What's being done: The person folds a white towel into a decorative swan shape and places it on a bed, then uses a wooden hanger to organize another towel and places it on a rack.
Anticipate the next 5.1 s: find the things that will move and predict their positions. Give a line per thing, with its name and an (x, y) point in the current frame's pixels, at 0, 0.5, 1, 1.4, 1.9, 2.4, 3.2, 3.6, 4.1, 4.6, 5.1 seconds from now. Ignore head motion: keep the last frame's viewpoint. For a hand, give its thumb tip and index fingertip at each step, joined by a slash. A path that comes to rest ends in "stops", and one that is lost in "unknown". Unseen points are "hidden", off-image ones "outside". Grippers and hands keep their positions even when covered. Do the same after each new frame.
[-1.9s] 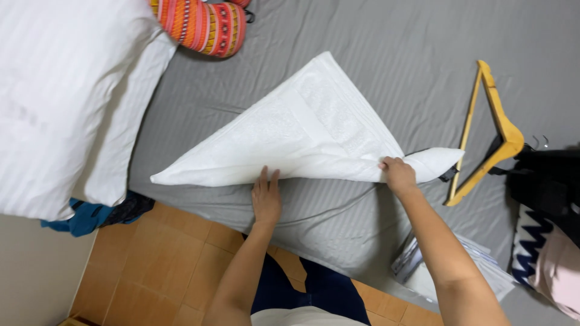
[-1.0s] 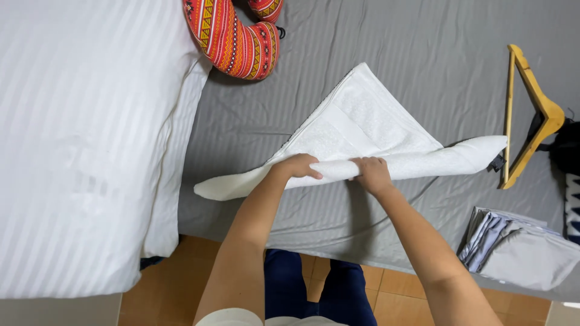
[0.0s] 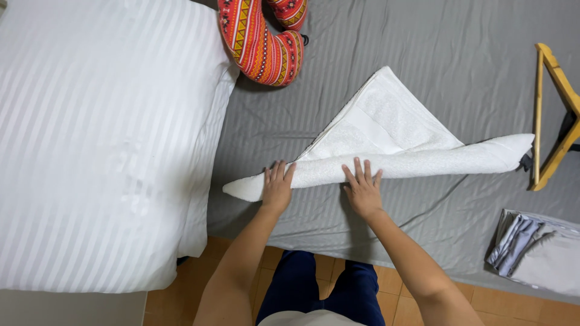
white towel: (376, 152) (385, 148) (391, 143) (429, 142) (387, 136) (378, 139) (375, 156) (388, 152) (405, 154) (419, 128) (410, 110)
left hand: (292, 186)/(298, 163) (363, 181)/(375, 161) (362, 162)/(372, 144) (396, 174)/(389, 153) (358, 153)/(358, 151) (343, 232)/(332, 209) (317, 237)/(319, 225) (350, 247)/(338, 207) (366, 239)/(378, 201) (400, 159)/(379, 127) (387, 106)/(372, 107)
right hand: (347, 188)/(345, 165) (413, 176)/(408, 157) (462, 164)/(456, 145) (512, 111)/(504, 97) (395, 103)/(389, 88) (357, 182)/(360, 166) (332, 248)/(328, 233) (342, 211)/(341, 207) (373, 196)/(372, 205) (395, 187)/(408, 166) (381, 162)/(389, 121)

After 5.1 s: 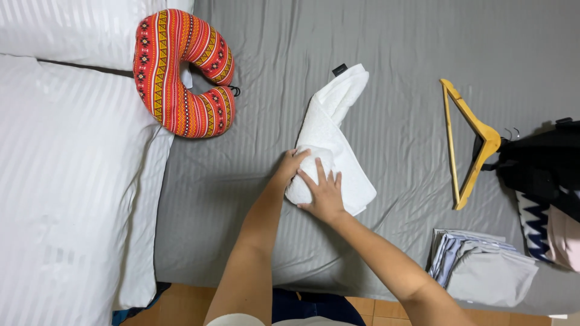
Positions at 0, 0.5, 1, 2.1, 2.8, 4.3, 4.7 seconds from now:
white towel: (326, 154) (318, 139) (310, 176) (316, 204) (287, 198) (263, 202) (266, 203)
left hand: (308, 151)/(300, 151) (295, 155)/(288, 152) (287, 182)/(280, 182) (311, 204)/(295, 183) (276, 170)/(270, 154) (272, 202)/(276, 194) (273, 201)/(274, 193)
right hand: (300, 208)/(299, 170) (295, 168)/(301, 128) (285, 203)/(300, 165) (320, 179)/(325, 166) (304, 163)/(305, 162) (285, 177)/(283, 171) (289, 176)/(288, 174)

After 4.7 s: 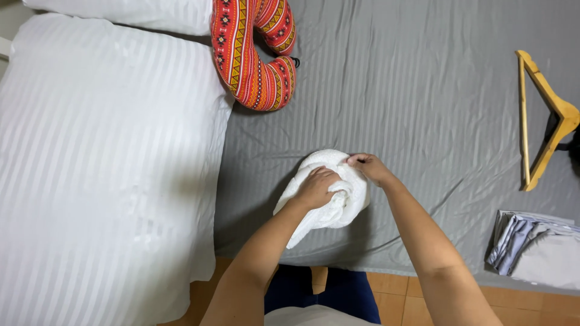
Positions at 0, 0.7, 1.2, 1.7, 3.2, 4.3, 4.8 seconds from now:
white towel: (326, 192) (324, 188) (327, 198) (345, 218) (350, 238) (363, 199) (359, 210)
left hand: (339, 191)/(340, 183) (335, 191)/(343, 182) (307, 230)/(288, 189) (313, 187)/(316, 180) (348, 215)/(358, 182) (330, 191)/(317, 179) (330, 198)/(324, 182)
right hand: (347, 165)/(345, 162) (343, 169)/(354, 156) (362, 186)/(368, 176) (320, 247)/(332, 212) (357, 196)/(358, 188) (374, 217)/(385, 209) (385, 212)/(382, 212)

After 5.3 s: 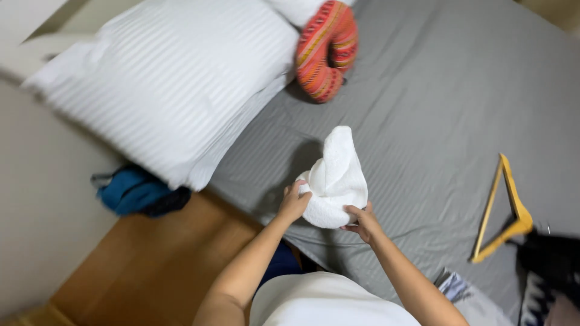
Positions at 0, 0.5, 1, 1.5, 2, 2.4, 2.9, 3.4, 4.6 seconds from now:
white towel: (334, 184) (257, 232) (268, 243) (386, 212) (418, 135) (417, 101) (398, 98) stops
left hand: (310, 196)/(303, 183) (254, 274)/(227, 259) (262, 285)/(240, 267) (363, 236)/(353, 209) (401, 152)/(394, 133) (403, 123)/(395, 104) (395, 138)/(394, 123) (404, 180)/(409, 176) (297, 320)/(292, 301)
right hand: (347, 208)/(357, 199) (283, 252)/(287, 222) (295, 254)/(301, 240) (411, 229)/(406, 226) (438, 153)/(436, 150) (433, 121)/(432, 118) (414, 134)/(417, 135) (404, 186)/(405, 178) (314, 304)/(312, 283)

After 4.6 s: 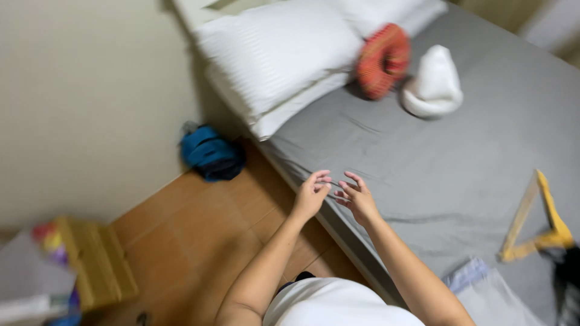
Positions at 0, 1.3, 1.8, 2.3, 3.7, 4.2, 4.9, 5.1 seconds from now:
white towel: (23, 310) (23, 310) (23, 310) (23, 310) outside (83, 325) outside outside
wooden hanger: hidden outside outside outside outside outside (255, 315) (301, 323)
left hand: (329, 189)/(328, 176) (59, 321)/(56, 321) outside outside outside (63, 290)/(70, 303) (242, 259)/(245, 269) (274, 267)/(280, 279)
right hand: (345, 187)/(346, 176) (92, 295)/(86, 295) outside outside outside outside (277, 305)/(269, 294) (313, 309)/(305, 298)

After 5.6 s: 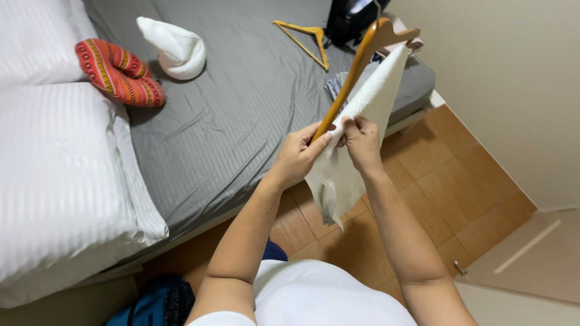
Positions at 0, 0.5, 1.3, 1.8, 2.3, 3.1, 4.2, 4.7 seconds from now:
white towel: (355, 131) (292, 65) (289, 27) (270, 69) (276, 89) (284, 94) stops
wooden hanger: (308, 40) (308, 40) (308, 40) (308, 40) (308, 40) (296, 30) (261, 40) (268, 192)
wooden hanger: (364, 63) (270, 40) (242, 42) outside (241, 13) (273, 6) (252, 52) (244, 205)
left hand: (329, 135)/(334, 126) (273, 83)/(277, 92) (245, 74)/(243, 78) (251, 45)/(248, 44) (248, 50)/(244, 51) (279, 42)/(276, 42) (265, 72)/(258, 77) (270, 209)/(260, 213)
right hand: (345, 116)/(340, 127) (331, 4)/(331, 13) (306, 3)/(303, 5) (262, 41)/(263, 47) (284, 88)/(283, 87) (299, 70)/(303, 73) (275, 76)/(269, 77) (199, 180)/(185, 181)

